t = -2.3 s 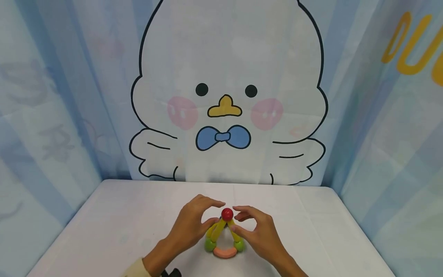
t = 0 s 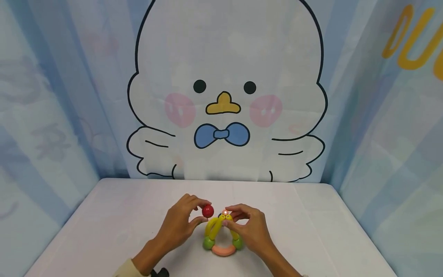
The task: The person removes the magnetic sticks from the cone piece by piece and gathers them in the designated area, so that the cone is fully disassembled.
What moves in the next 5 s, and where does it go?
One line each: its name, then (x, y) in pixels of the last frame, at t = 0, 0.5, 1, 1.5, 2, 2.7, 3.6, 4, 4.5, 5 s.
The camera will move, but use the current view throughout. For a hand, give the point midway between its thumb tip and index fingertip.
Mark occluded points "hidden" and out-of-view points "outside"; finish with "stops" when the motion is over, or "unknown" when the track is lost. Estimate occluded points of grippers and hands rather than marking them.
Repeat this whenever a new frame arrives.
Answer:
red magnetic ball: (208, 211) (191, 214) (174, 214) (166, 215) stops
left hand: (210, 212) (193, 214) (177, 214) (169, 216) (169, 216) (168, 216) (194, 215) (217, 220) (223, 219) (222, 220)

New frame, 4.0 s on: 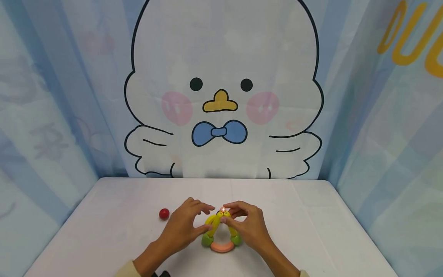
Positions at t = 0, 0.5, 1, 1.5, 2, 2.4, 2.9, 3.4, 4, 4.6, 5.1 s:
straight yellow magnetic stick: (215, 224) (214, 224) (213, 224) (211, 225) (206, 226) (200, 227) (194, 232) (190, 236) (192, 239) (197, 239) (197, 239)
left hand: (215, 217) (221, 216) (220, 217) (215, 217) (208, 217) (198, 221) (188, 228) (181, 237) (180, 242) (186, 236) (202, 219)

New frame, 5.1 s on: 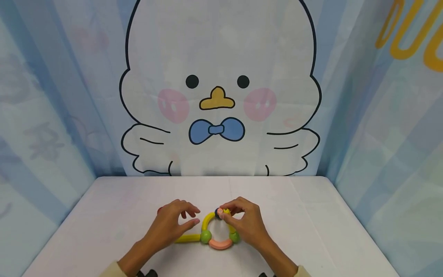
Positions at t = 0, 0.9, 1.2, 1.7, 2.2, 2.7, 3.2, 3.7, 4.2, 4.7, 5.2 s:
straight pink magnetic stick: (220, 212) (221, 212) (221, 213) (220, 218) (220, 225) (221, 228) stops
straight yellow magnetic stick: (231, 224) (232, 224) (232, 224) (234, 224) (234, 225) (235, 225) (236, 224) (242, 224) (249, 227) (253, 232) (253, 238)
left hand: (200, 216) (221, 208) (221, 210) (220, 218) (221, 232) (223, 237) stops
right hand: (220, 209) (222, 210) (223, 210) (226, 210) (226, 211) (226, 211) (232, 212) (244, 214) (254, 220) (260, 226) (261, 236)

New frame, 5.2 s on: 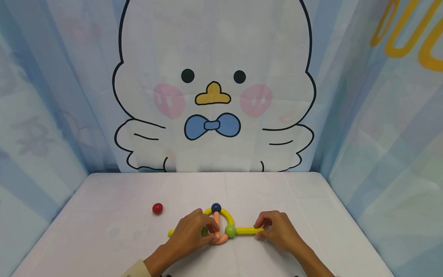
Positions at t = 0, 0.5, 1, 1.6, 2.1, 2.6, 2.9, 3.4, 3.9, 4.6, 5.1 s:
straight yellow magnetic stick: (171, 233) (171, 233) (171, 233) (181, 231) (183, 233) (185, 233) (186, 234) (174, 233) (159, 231) (142, 226) (139, 223)
left hand: (220, 234) (212, 229) (195, 229) (190, 232) (191, 234) (193, 236) (192, 238) (180, 237) (164, 234) (149, 228) (146, 224)
right hand: (256, 230) (249, 230) (232, 224) (212, 225) (206, 229) stops

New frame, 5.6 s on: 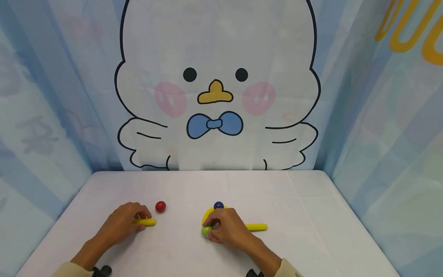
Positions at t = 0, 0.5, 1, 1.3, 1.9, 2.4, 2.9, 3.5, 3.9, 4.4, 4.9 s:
straight pink magnetic stick: (221, 226) (221, 226) (221, 226) (221, 226) (221, 226) (222, 223) (221, 223) (209, 218) (207, 218) (206, 216) (204, 215)
left hand: (150, 223) (154, 222) (176, 222) (191, 223) (214, 230) (224, 235) (224, 231) (203, 220) (206, 223) (204, 219) (200, 218)
right hand: (207, 230) (207, 228) (212, 215) (217, 207) (222, 200) stops

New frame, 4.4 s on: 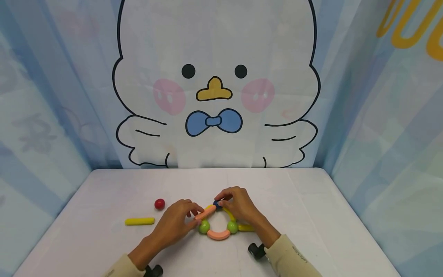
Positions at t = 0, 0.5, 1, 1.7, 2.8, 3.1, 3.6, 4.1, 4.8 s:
straight pink magnetic stick: (205, 213) (203, 212) (202, 213) (188, 218) (153, 234) (140, 236) (128, 242) (133, 243) (133, 243)
left hand: (203, 216) (199, 215) (197, 214) (185, 219) (148, 234) (135, 236) (125, 239) (126, 239) (153, 229)

